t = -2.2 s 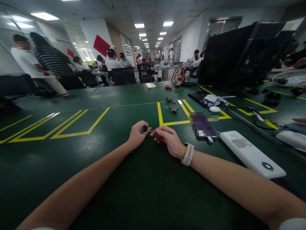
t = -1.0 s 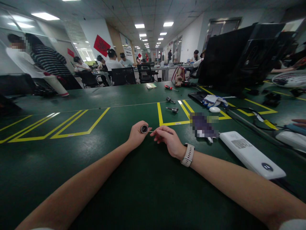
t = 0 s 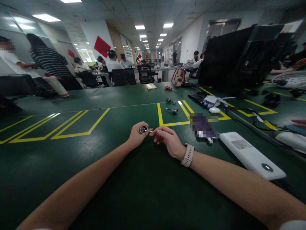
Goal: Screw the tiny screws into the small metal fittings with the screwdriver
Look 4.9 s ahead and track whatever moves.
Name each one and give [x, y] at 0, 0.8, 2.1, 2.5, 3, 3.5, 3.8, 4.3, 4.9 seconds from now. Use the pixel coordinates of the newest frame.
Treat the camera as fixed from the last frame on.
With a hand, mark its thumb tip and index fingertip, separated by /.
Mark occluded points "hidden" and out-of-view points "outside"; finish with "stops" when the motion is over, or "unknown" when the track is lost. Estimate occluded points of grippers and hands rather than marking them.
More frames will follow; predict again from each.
purple-handled screwdriver: [155, 132] [155, 131] [159, 127] [158, 132] [159, 131] [162, 130] [161, 131] [160, 128] [162, 130]
right hand: [157, 131]/[155, 133] [157, 130]/[155, 133] [151, 123]/[151, 130] [153, 130]/[151, 134] [157, 127]/[157, 131] [159, 125]/[159, 130] [160, 125]/[161, 131] [160, 122]/[160, 128] [157, 125]/[157, 133]

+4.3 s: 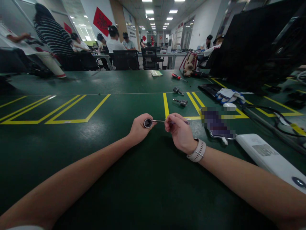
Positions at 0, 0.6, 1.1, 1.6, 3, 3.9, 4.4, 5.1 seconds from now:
round metal fitting: [148, 123] [148, 123] [149, 123] [150, 124] [152, 127] stops
purple-handled screwdriver: [169, 122] [171, 125] [171, 125] [171, 124] [174, 123] [170, 126] [167, 133] [169, 129]
left hand: [156, 123]/[151, 125] [156, 123]/[152, 125] [156, 123]/[152, 125] [155, 124]/[152, 126] [159, 129]/[155, 129] [157, 126]/[154, 128] stops
right hand: [170, 115]/[169, 122] [165, 119]/[165, 128] [164, 120]/[165, 129] [162, 119]/[165, 129] [167, 118]/[169, 128] [162, 121]/[164, 131] [158, 130]/[159, 136] [159, 126]/[161, 134]

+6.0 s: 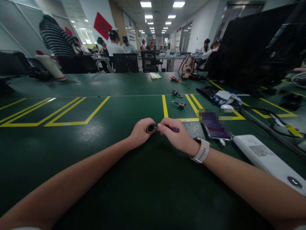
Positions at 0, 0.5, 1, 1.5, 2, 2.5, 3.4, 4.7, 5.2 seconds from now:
purple-handled screwdriver: [167, 128] [170, 124] [170, 125] [171, 124] [171, 123] [171, 123] [172, 123] [169, 128] [169, 126]
right hand: [159, 126]/[162, 134] [164, 119]/[164, 127] [163, 120]/[164, 129] [166, 118]/[166, 127] [166, 118]/[167, 126] [166, 118]/[167, 125] [167, 118]/[167, 125] [161, 124]/[163, 133] [164, 121]/[164, 127]

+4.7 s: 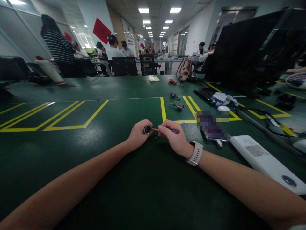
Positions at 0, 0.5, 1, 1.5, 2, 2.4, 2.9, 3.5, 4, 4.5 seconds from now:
right hand: [159, 127]/[161, 135] [162, 124]/[161, 129] [162, 124]/[162, 131] [162, 124]/[162, 131] [164, 122]/[164, 128] [163, 124]/[163, 130] [163, 123]/[164, 129] [163, 124]/[164, 130] [165, 123]/[167, 130] [166, 123]/[167, 130]

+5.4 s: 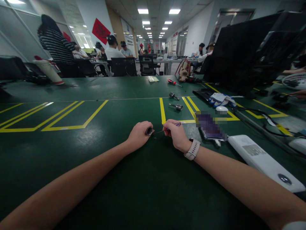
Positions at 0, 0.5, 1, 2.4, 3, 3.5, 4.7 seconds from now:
round metal fitting: [149, 131] [150, 132] [150, 132] [141, 124] [115, 131] [127, 147] [135, 155]
purple-handled screwdriver: [169, 128] [169, 128] [171, 127] [155, 130] [143, 201] [165, 162] [168, 195]
tiny metal ring washer: hidden hidden hidden hidden hidden [144, 186] [140, 169]
left hand: [153, 131]/[151, 132] [155, 132]/[152, 133] [155, 132]/[152, 134] [150, 122]/[145, 123] [133, 127]/[127, 129] [129, 150]/[131, 139] [139, 159]/[140, 147]
right hand: [163, 125]/[165, 131] [163, 125]/[165, 131] [168, 123]/[169, 128] [151, 132]/[149, 129] [147, 210]/[133, 216] [160, 159]/[156, 170] [157, 195]/[151, 193]

